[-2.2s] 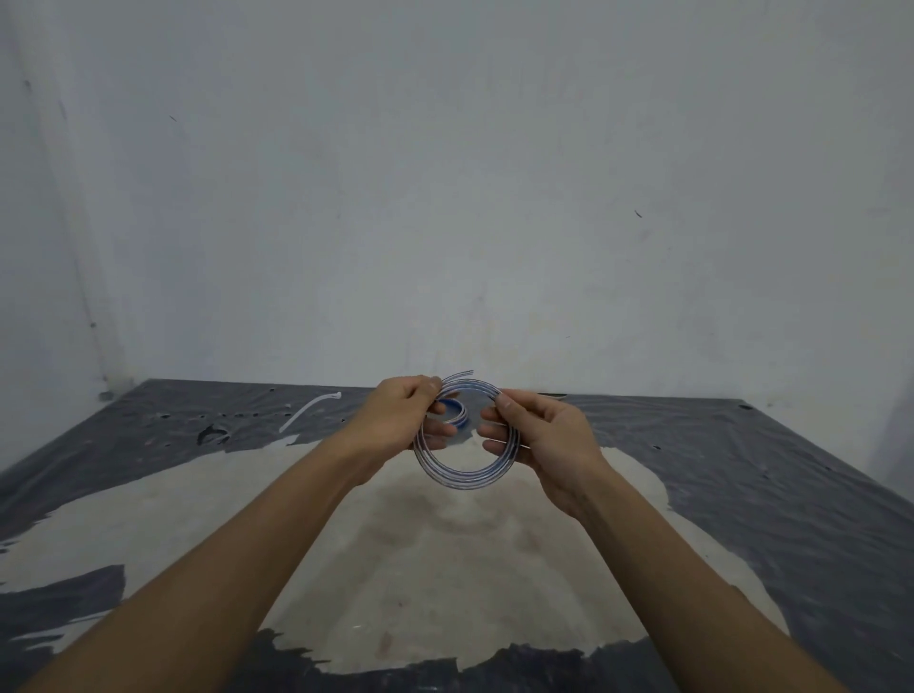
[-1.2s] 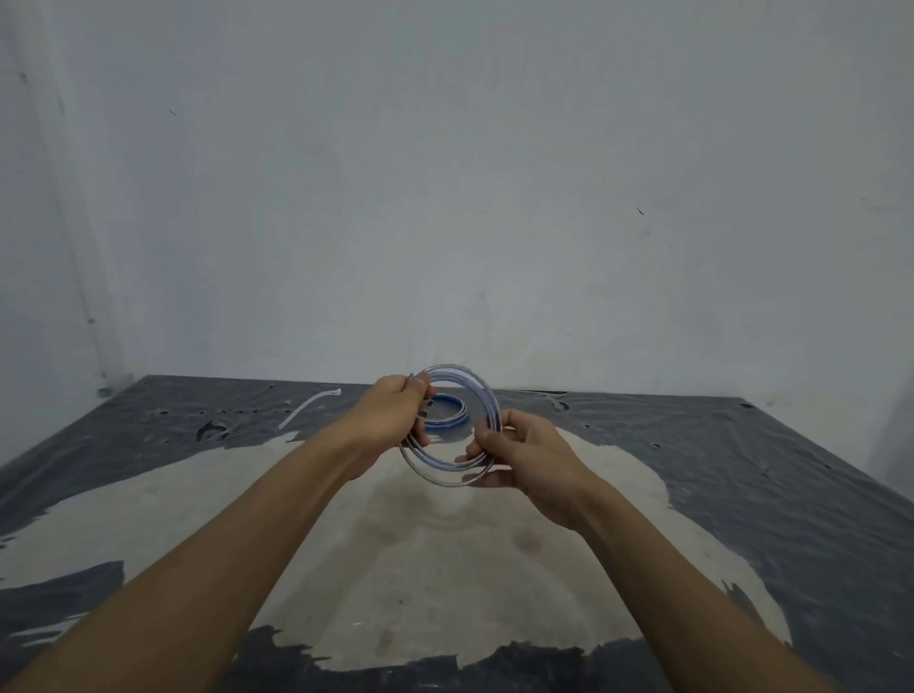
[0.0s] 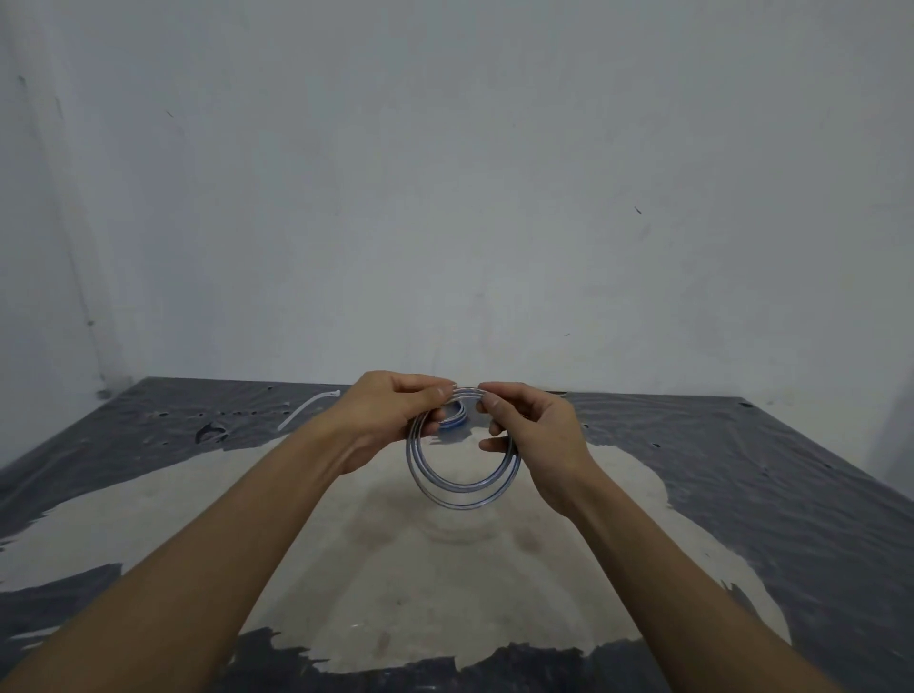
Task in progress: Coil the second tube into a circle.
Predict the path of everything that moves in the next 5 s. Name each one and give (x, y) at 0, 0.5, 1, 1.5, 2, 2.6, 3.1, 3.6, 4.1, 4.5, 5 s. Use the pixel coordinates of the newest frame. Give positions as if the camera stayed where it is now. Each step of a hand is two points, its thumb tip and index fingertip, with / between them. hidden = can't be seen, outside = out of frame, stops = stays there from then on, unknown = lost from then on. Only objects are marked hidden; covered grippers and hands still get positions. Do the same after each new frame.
clear blue-striped tube coil: (463, 449) (464, 457) (459, 414) (458, 432) (463, 443) (456, 464) (445, 478) (449, 490) (431, 493) (361, 479) (323, 466)
left hand: (449, 392)/(457, 390) (446, 407)/(452, 417) (421, 387)/(440, 396) (427, 393)/(442, 404) (441, 393)/(463, 403) (440, 405)/(457, 418) (440, 414)/(457, 424) (443, 430)/(451, 444) (424, 432)/(427, 450) (342, 434)/(350, 454) (307, 432)/(313, 451)
right hand: (487, 400)/(477, 392) (486, 401)/(481, 395) (511, 388)/(494, 415) (494, 411)/(492, 384) (511, 439)/(495, 415) (475, 414)/(460, 391) (456, 426)/(443, 405) (457, 438)/(448, 422) (438, 435)/(428, 425) (361, 413)/(353, 416) (318, 398)/(310, 396)

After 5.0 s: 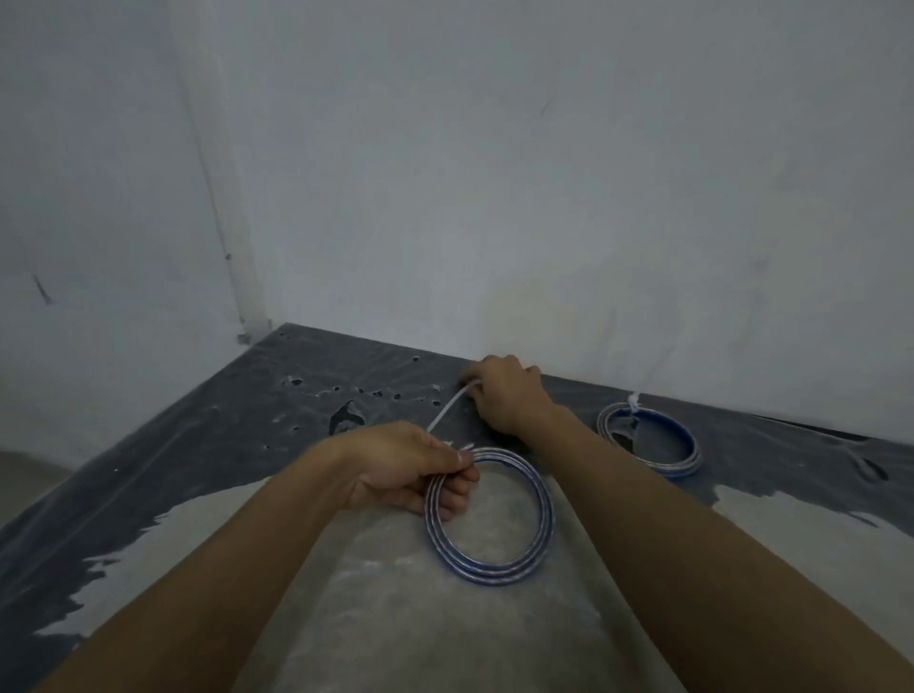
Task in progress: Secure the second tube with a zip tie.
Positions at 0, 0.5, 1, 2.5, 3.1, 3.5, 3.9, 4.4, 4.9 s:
clear blue-striped tube coil: (490, 516) (516, 481) (677, 556) (738, 638) (687, 569) (695, 628) (768, 661) (727, 653) (710, 632)
white zip tie: (454, 400) (568, 406) (729, 572) (859, 607) outside (796, 580) (791, 566) (762, 579) (772, 578)
left hand: (470, 457)/(476, 485) (498, 413)/(502, 453) (655, 445)/(651, 493) (755, 513)/(738, 567) (707, 469)/(686, 494) (710, 513)/(707, 548) (739, 531)/(760, 548) (695, 529)/(714, 556) (706, 516)/(724, 538)
right hand: (475, 386)/(463, 378) (575, 405)/(573, 409) (740, 617)/(728, 625) (862, 540)/(837, 513) (866, 576)/outside (806, 581)/(797, 540) (796, 589)/(815, 556) (784, 618)/(806, 560) (782, 612)/(817, 578)

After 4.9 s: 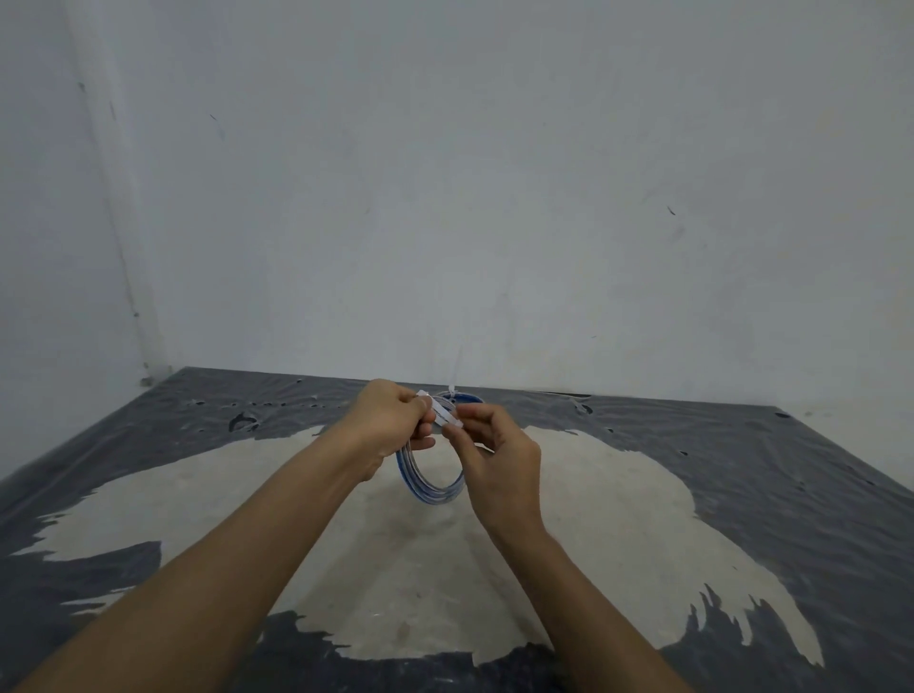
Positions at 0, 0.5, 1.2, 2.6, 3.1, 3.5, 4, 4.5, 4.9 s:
clear blue-striped tube coil: (433, 453) (433, 447) (436, 444) (442, 448) (436, 441) (435, 461) (460, 457) (470, 453) (475, 466)
white zip tie: (440, 410) (443, 404) (456, 408) (468, 406) (460, 415) (458, 418) (432, 397) (473, 397) (488, 401)
left hand: (425, 398)/(437, 410) (429, 393)/(442, 411) (442, 395)/(451, 396) (451, 394)/(458, 404) (446, 410)/(451, 409) (455, 413)/(462, 427) (438, 410)/(452, 421) (441, 411)/(462, 423) (454, 414)/(474, 425)
right hand: (448, 426)/(458, 408) (457, 423)/(455, 402) (460, 438)/(452, 426) (472, 415)/(456, 423) (466, 415)/(456, 426) (474, 401)/(455, 435) (488, 424)/(479, 422) (502, 417)/(486, 415) (491, 412)/(480, 417)

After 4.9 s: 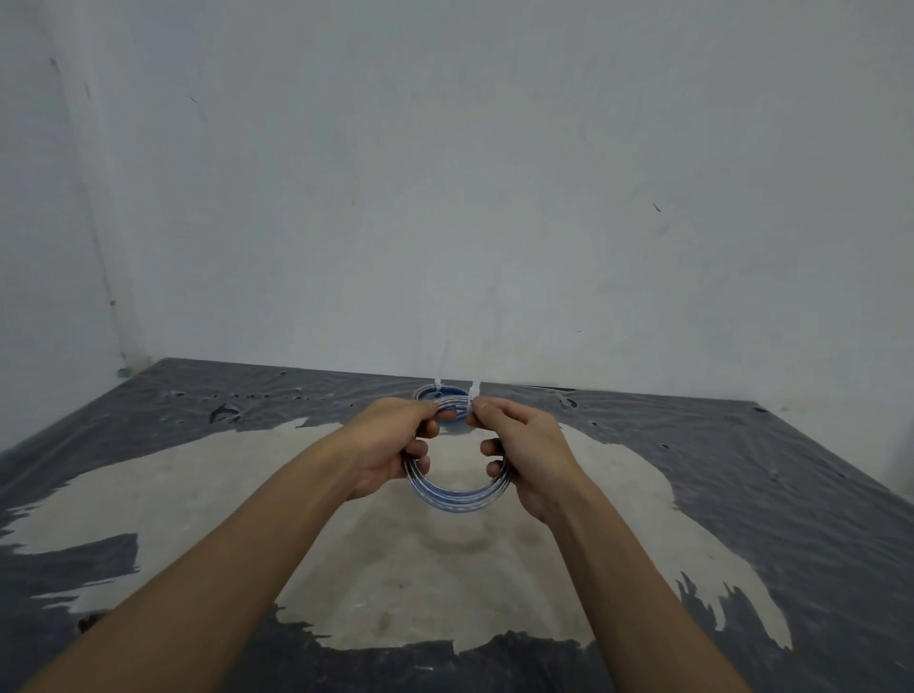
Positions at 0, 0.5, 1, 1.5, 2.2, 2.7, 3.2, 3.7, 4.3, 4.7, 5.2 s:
clear blue-striped tube coil: (458, 457) (450, 461) (440, 427) (436, 420) (423, 426) (433, 427) (432, 414) (443, 419) (446, 446) (440, 448) (424, 464)
white zip tie: (473, 393) (469, 394) (439, 377) (418, 374) (467, 407) (459, 395) (460, 406) (456, 392) (412, 393) (412, 402) (405, 407)
left hand: (438, 405)/(458, 416) (454, 393)/(455, 408) (427, 377)/(432, 383) (421, 380)/(424, 385) (439, 387)/(447, 384) (450, 387)/(461, 383) (442, 389)/(445, 386) (442, 381)/(438, 396) (428, 418)/(435, 422) (392, 455)/(408, 438) (383, 440)/(396, 441)
right hand: (475, 403)/(464, 409) (469, 405)/(458, 409) (458, 436)/(459, 420) (459, 413)/(458, 406) (458, 389)/(441, 411) (463, 392)/(460, 403) (460, 410)/(457, 405) (459, 388)/(456, 398) (465, 424)/(461, 429) (471, 438)/(469, 441) (463, 462)/(468, 462)

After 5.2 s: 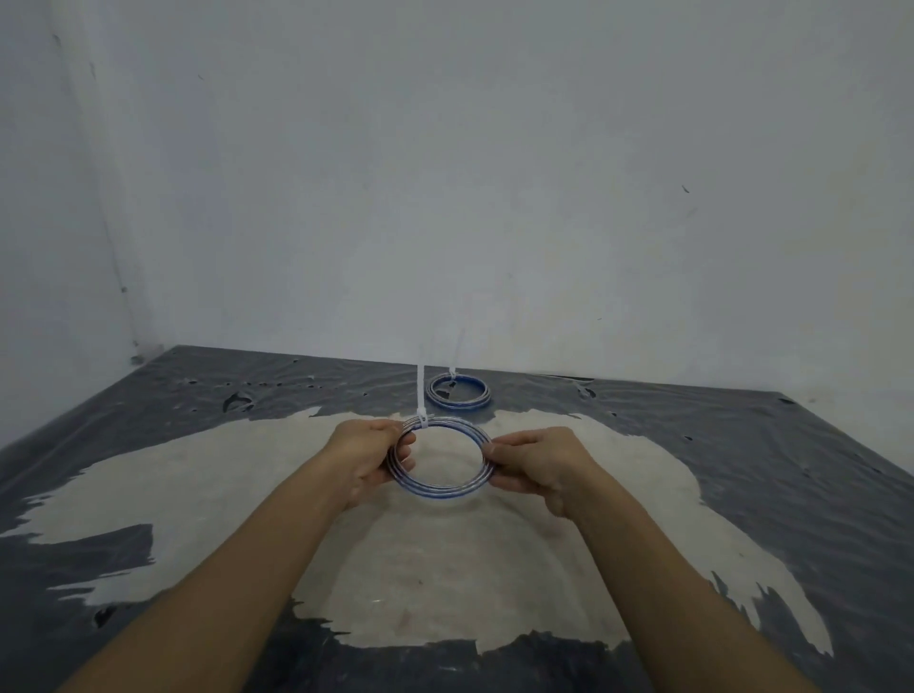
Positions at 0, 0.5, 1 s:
clear blue-striped tube coil: (441, 456) (479, 421) (533, 393)
white zip tie: (421, 397) (468, 379) (526, 366)
left hand: (399, 431)/(412, 432) (423, 404)/(432, 408) (449, 409)/(447, 398)
right hand: (482, 454)/(487, 454) (516, 417)/(514, 420) (556, 390)/(563, 394)

